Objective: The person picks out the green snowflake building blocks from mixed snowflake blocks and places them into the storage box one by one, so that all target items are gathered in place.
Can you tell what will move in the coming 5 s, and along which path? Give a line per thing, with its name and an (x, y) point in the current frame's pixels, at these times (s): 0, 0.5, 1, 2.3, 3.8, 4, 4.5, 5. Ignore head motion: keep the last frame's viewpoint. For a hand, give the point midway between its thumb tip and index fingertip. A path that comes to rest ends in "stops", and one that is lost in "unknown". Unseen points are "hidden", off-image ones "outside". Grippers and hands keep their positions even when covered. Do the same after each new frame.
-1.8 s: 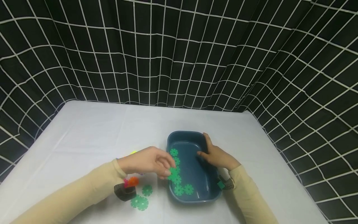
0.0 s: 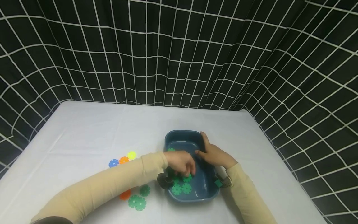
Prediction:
green snowflake block: (145, 190) (145, 190) (145, 190) (145, 189) (181, 145) (183, 148) (184, 164) (184, 163)
left hand: (193, 175) (193, 173) (172, 164) (150, 194) (185, 144) (188, 147) (189, 164) (189, 165)

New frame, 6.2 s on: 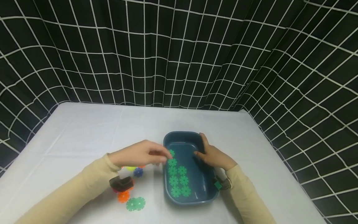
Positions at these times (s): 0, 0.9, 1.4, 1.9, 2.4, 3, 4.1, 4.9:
green snowflake block: (139, 203) (140, 206) (145, 202) (160, 154) (184, 147) (182, 155) (181, 163) (181, 163)
left hand: (172, 161) (143, 209) (150, 203) (164, 152) (186, 144) (185, 153) (191, 158) (149, 195)

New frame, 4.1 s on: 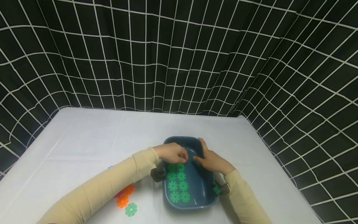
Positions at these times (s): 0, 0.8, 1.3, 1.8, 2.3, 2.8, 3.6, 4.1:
green snowflake block: (131, 209) (131, 209) (135, 207) (135, 204) (164, 156) (179, 145) (181, 157) (179, 159)
left hand: (190, 162) (148, 199) (138, 211) (139, 208) (171, 158) (186, 145) (186, 156) (185, 157)

